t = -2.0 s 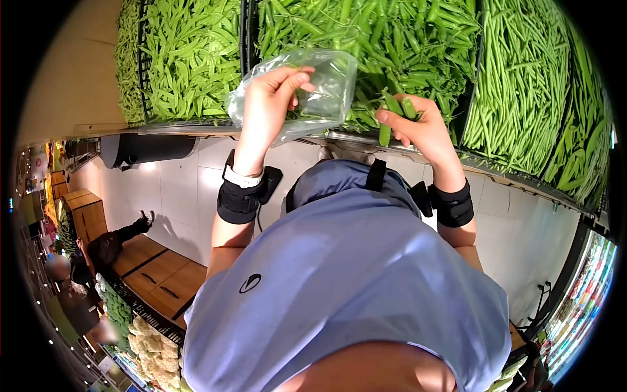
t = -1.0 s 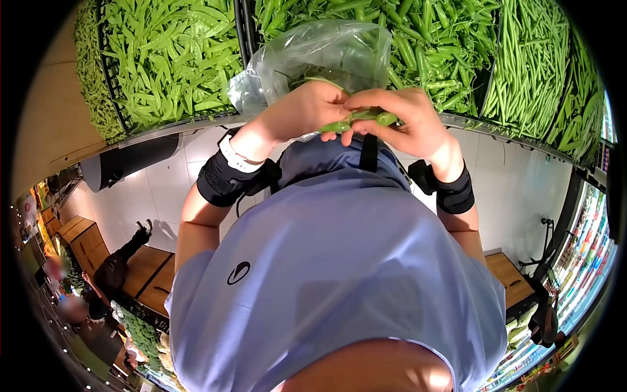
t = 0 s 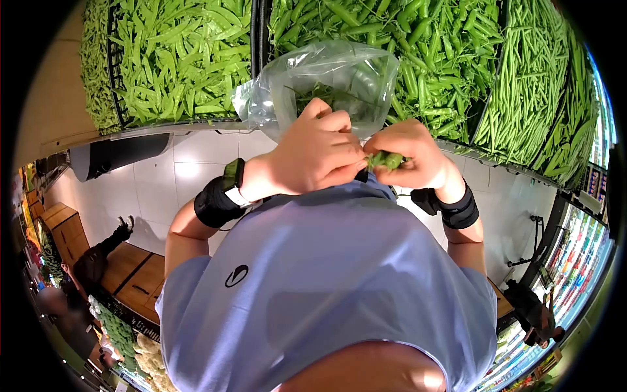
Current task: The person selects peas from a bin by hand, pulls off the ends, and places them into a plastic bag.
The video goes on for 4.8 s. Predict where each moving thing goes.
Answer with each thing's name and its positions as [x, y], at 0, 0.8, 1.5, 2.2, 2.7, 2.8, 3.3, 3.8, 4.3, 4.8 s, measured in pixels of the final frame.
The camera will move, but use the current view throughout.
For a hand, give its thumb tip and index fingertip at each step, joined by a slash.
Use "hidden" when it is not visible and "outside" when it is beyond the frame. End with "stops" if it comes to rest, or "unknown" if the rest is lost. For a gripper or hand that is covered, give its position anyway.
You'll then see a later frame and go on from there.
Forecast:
handful of green pea pods: [385, 160] [374, 121] [511, 48] hidden hidden hidden hidden hidden hidden hidden
left hand: [358, 165]/[348, 160] [267, 63]/[280, 96] [515, 5]/[511, 13] unknown
right hand: [375, 168]/[369, 154] [367, 129]/[366, 110] [517, 33]/[504, 32] unknown

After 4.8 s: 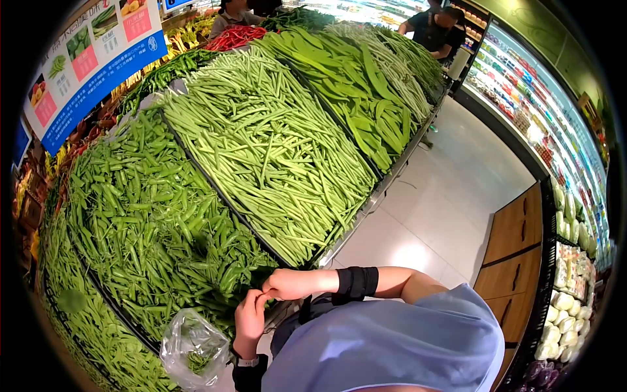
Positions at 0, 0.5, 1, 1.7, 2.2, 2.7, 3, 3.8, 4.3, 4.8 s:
bunch of green pea pods: hidden hidden hidden hidden hidden hidden hidden hidden [197, 234] [222, 274]
left hand: [263, 297]/[263, 297] [252, 300]/[258, 307] [274, 337]/[278, 341] [248, 313]/[241, 307] [221, 329]/[227, 334] [219, 322]/[218, 320] [218, 283]/[205, 280] [193, 282]/[193, 281] [200, 299]/[194, 297] [205, 296]/[196, 288]
right hand: [268, 298]/[269, 295] [263, 307]/[267, 305] [289, 345]/[283, 339] [273, 276]/[270, 273] [280, 262]/[289, 260] [292, 254]/[282, 247] [297, 256]/[290, 246] [239, 264]/[217, 253] [193, 219]/[196, 216] [210, 260]/[211, 258]

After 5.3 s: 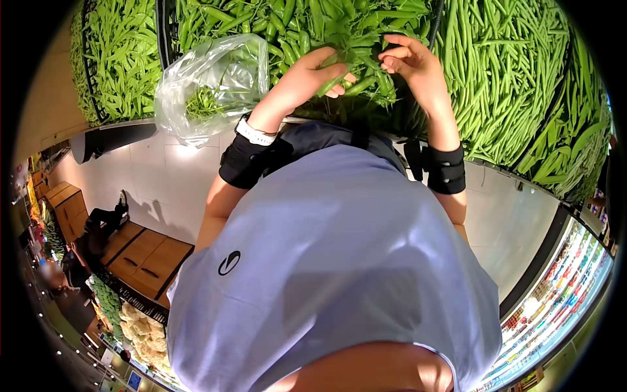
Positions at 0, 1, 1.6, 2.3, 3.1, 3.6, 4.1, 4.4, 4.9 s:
bunch of green pea pods: [335, 82] [345, 70] [341, 93] [327, 69] [324, 69] [293, 46] [343, 83] [320, 112] [287, 156]
left hand: [346, 65]/[349, 67] [360, 69]/[357, 72] [360, 104]/[355, 103] [338, 52]/[347, 54] [335, 59]/[346, 63] [279, 15]/[295, 27] [355, 86]/[357, 100] [349, 126]/[351, 129] [292, 150]/[285, 150]
right hand: [384, 57]/[383, 41] [409, 61]/[412, 56] [373, 103]/[376, 101] [362, 63]/[357, 63] [389, 105]/[390, 105] [428, 146]/[424, 136] [373, 83]/[375, 62] [378, 119]/[363, 114] [417, 186]/[414, 190]

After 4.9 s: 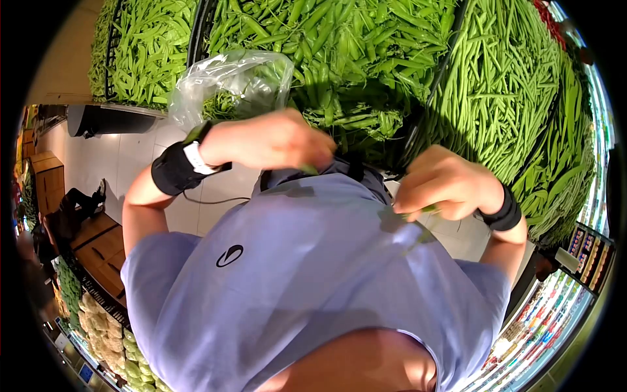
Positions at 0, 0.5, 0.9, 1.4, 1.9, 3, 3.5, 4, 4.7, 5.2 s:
bunch of green pea pods: [312, 165] [177, 124] [188, 105] [321, 69] [347, 100] [278, 184] [152, 101] [137, 101] [181, 109] [191, 137]
green pea pod with stem: hidden hidden hidden hidden [405, 119] [280, 186] [151, 103] hidden hidden hidden
left hand: [321, 159]/[308, 161] [160, 104]/[176, 105] [180, 91]/[186, 92] [343, 71]/[345, 76] [373, 111]/[378, 90] [280, 212]/[286, 207] [141, 65]/[147, 74] [136, 65]/[137, 71] [193, 106]/[203, 102] [194, 154]/[199, 150]
right hand: [415, 203]/[413, 206] [236, 111]/[239, 100] [380, 64]/[379, 49] [404, 106]/[417, 105] [426, 133]/[426, 124] [325, 198]/[321, 203] [222, 93]/[199, 82] [245, 39]/[239, 37] [206, 105]/[202, 101] [222, 156]/[207, 150]

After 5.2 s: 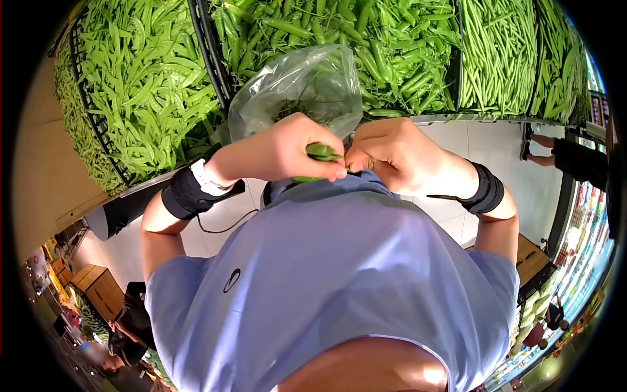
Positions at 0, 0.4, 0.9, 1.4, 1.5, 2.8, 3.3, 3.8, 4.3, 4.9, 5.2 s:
bunch of green pea pods: [318, 159] [256, 125] [228, 134] [402, 84] [418, 86] [358, 135] [312, 141] [205, 137] [194, 111] [202, 69] [243, 77]
green pea pod with stem: hidden hidden hidden hidden hidden hidden hidden hidden hidden [256, 21] [262, 60]
left hand: [341, 174]/[333, 168] [275, 140]/[277, 146] [198, 89]/[211, 87] [406, 63]/[408, 54] [428, 70]/[426, 62] [385, 132]/[383, 129] [336, 152]/[334, 154] [204, 120]/[212, 127] [169, 83]/[178, 82] [231, 59]/[220, 45] [267, 78]/[255, 64]
right hand: [368, 162]/[353, 163] [375, 98]/[366, 94] [438, 60]/[438, 53] [465, 73]/[463, 72] [474, 79]/[472, 77] [402, 104]/[395, 97] [356, 143]/[355, 144] [327, 124]/[325, 123] [256, 21]/[261, 13] outside/[267, 1] [290, 34]/[285, 38]

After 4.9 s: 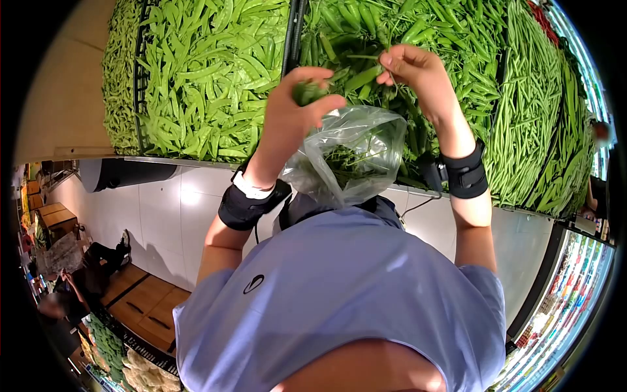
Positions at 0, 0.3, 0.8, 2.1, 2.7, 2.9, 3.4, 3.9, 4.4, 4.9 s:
bunch of green pea pods: [307, 95] [336, 119] [343, 184] [289, 143] [299, 157] [314, 160] [347, 164] [422, 156] [419, 166] [416, 183]
green pea pod with stem: [364, 76] [360, 115] [355, 183] hidden hidden hidden hidden hidden hidden hidden
green pea pod with stem: hidden hidden hidden hidden hidden hidden [459, 57] [438, 146] [428, 164] [427, 182]
left hand: [339, 102]/[330, 81] [357, 131]/[349, 113] [354, 198]/[358, 173] [285, 108]/[299, 115] [296, 118]/[303, 118] [315, 123]/[319, 125] [352, 127]/[355, 129] [446, 162]/[436, 138] [433, 174]/[427, 162] [433, 192]/[425, 188]
right hand: [383, 57]/[379, 64] [394, 108]/[386, 108] [381, 178]/[376, 169] [389, 85]/[391, 79] [393, 139]/[390, 130] [401, 124]/[398, 115] [473, 44]/[468, 40] [464, 131]/[456, 128] [437, 173]/[437, 169] [445, 195]/[445, 197]

